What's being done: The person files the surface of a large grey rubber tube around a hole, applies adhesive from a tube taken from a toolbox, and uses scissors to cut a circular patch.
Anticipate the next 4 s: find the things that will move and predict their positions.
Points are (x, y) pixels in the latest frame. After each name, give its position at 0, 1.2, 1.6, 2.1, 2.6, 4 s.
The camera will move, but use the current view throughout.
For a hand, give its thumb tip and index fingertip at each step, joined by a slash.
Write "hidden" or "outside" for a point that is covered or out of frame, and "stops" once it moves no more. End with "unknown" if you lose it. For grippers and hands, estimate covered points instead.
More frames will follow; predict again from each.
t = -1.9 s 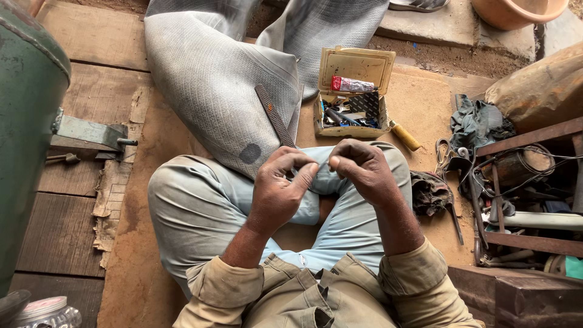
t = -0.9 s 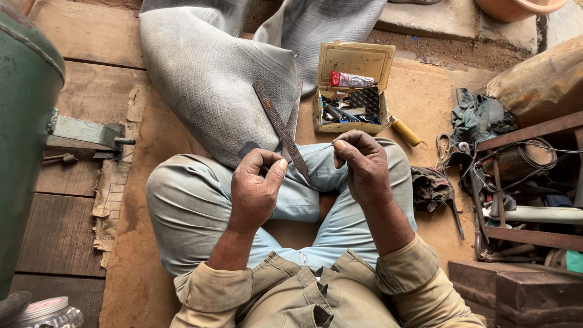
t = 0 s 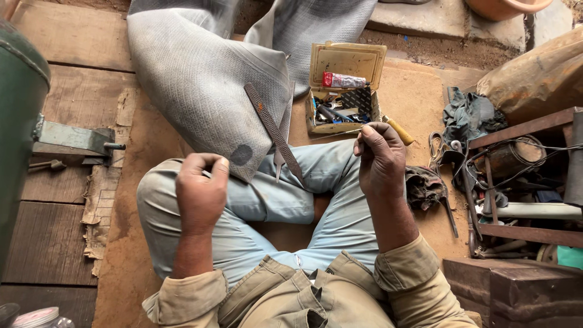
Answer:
needle with thin thread: (296, 146) (334, 145) (335, 151) (327, 155) (313, 147) (288, 168)
left hand: (225, 159)/(222, 159) (301, 194)/(305, 198) (292, 199)/(297, 204) (265, 201)/(270, 206) (217, 193)/(227, 195) (287, 185)/(286, 177)
right hand: (369, 130)/(366, 129) (373, 80)/(369, 81) (388, 83)/(387, 86) (398, 91)/(398, 92) (404, 96)/(402, 96) (297, 160)/(293, 158)

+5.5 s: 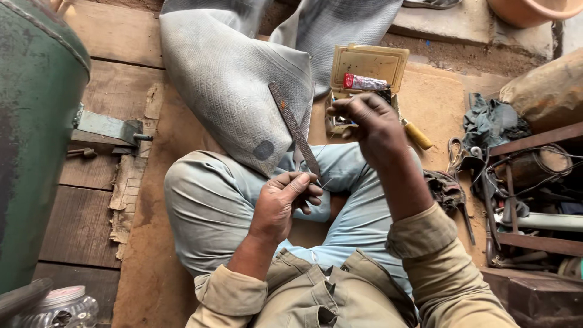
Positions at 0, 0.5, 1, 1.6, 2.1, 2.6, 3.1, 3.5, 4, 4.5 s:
needle with thin thread: (335, 168) (342, 152) (335, 143) (330, 140) (318, 137) (215, 154) (316, 147) stops
left hand: (304, 177)/(315, 180) (298, 183)/(309, 189) (253, 177)/(268, 180) (237, 174)/(251, 176) (223, 168)/(234, 170) (140, 141)/(147, 135) (217, 149)/(217, 142) (226, 156)/(224, 164) (237, 158)/(228, 162) (253, 172)/(241, 169)
right hand: (359, 100)/(349, 101) (402, 86)/(397, 89) (418, 93)/(414, 95) (418, 94)/(415, 97) (424, 90)/(418, 94) (373, 163)/(366, 169) (476, 114)/(470, 128) (422, 99)/(420, 105) (412, 103)/(410, 107) (412, 102)/(410, 105)

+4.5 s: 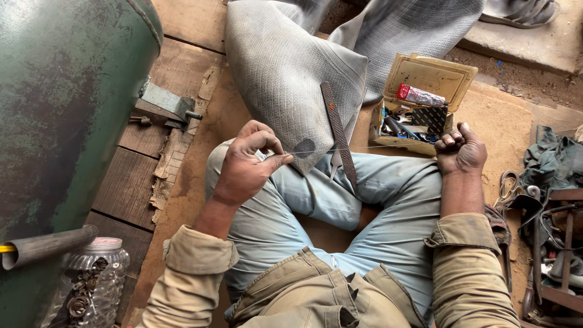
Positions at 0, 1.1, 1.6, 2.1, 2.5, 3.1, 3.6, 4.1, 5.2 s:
needle with thin thread: (357, 149) (339, 147) (341, 145) (352, 149) (362, 154) (369, 163) (362, 153) (342, 155) (328, 149)
left hand: (291, 160)/(280, 155) (247, 141)/(244, 142) (253, 142)/(250, 143) (270, 142)/(267, 145) (298, 152)/(297, 155) (275, 166)/(271, 165) (299, 159)/(289, 142) (290, 148)/(279, 146) (293, 149)/(296, 131)
right hand: (464, 123)/(461, 126) (455, 130)/(453, 135) (457, 134)/(454, 136) (464, 127)/(460, 133) (452, 127)/(452, 125) (525, 128)/(520, 130) (383, 136)/(378, 130) (354, 151)/(349, 146) (335, 153)/(332, 149)

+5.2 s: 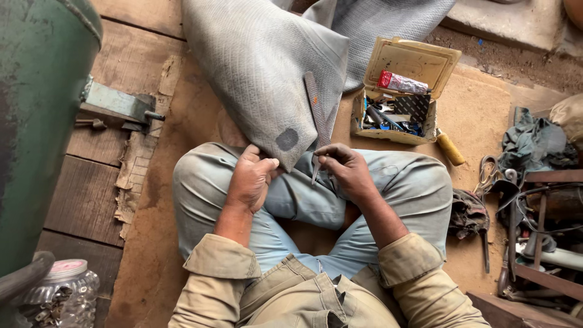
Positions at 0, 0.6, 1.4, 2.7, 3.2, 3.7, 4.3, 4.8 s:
needle with thin thread: (314, 155) (295, 141) (289, 140) (289, 147) stops
left hand: (278, 159)/(279, 138) (279, 151)/(279, 139) (280, 151)/(280, 144) (264, 133)/(276, 138) (266, 133)/(275, 140) (265, 134)/(275, 140) (270, 135)/(278, 144) (256, 133)/(275, 130)
right hand: (322, 159)/(319, 155) (303, 144)/(302, 142) (298, 143)/(297, 139) (297, 152)/(294, 148) (298, 151)/(295, 147) (298, 151)/(295, 148) (295, 150)/(292, 147) (298, 150)/(298, 148)

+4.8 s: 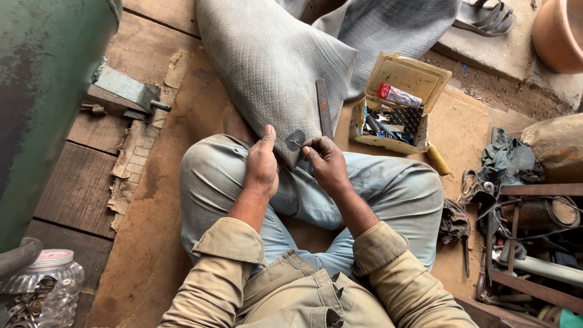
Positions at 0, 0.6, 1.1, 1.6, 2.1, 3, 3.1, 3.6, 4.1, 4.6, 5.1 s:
needle with thin thread: (297, 144) (297, 141) (294, 135) (291, 129) (288, 123) (284, 121) (285, 121) (351, 104) (425, 97) (516, 88) (322, 130)
left hand: (267, 126)/(284, 126) (268, 127)/(286, 129) (269, 127)/(286, 130) (270, 126)/(285, 127) (270, 126)/(282, 126) (267, 131)/(283, 129) (278, 135)/(282, 134) (283, 144)/(282, 135) (297, 144)/(281, 131) (281, 126)/(284, 126) (272, 127)/(281, 122)
right hand: (304, 148)/(304, 146) (303, 144)/(303, 136) (285, 128)/(290, 126) (294, 141)/(296, 137) (285, 118)/(289, 115) (282, 109)/(287, 107) (283, 104)/(283, 107) (467, 4)/(441, 26) outside outside (370, 91)/(372, 86)

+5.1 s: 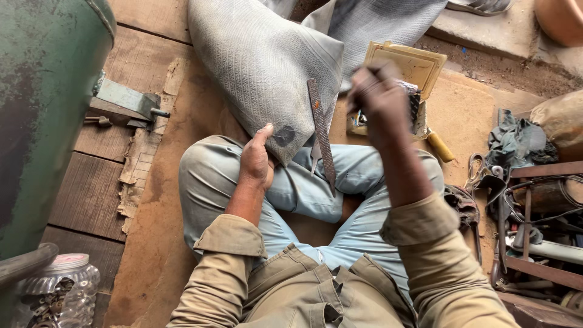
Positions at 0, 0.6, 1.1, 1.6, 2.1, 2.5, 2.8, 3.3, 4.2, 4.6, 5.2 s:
large grey rubber tube: (268, 62) (275, 82) stops
needle with thin thread: (314, 123) (287, 143) (283, 153) (277, 163) (272, 174) (297, 155) (296, 152) (287, 153) (288, 151) (289, 153) (292, 152)
brass-handled scissors: (476, 172) (476, 172) (476, 172) (484, 179) (491, 185) (470, 190) (421, 208) (412, 201) (386, 190) (328, 212) (333, 203)
left hand: (268, 126)/(277, 120) (258, 146)/(237, 127) (330, 164)/(331, 158) (248, 156)/(246, 152) (242, 183)/(224, 154) (302, 162)/(293, 153) (296, 154)/(292, 156) (280, 159)/(277, 160) (281, 154)/(280, 155) (282, 157)/(282, 158) (282, 151)/(281, 146)
right hand: (356, 78)/(358, 74) (346, 135)/(346, 130) (360, 165)/(357, 150) (459, 197)/(471, 211) (480, 184)/(478, 182) (457, 198)/(456, 185) (419, 227)/(409, 214) (413, 235)/(423, 229) (386, 236)/(373, 225) (333, 245)/(338, 248) (329, 227)/(335, 235)

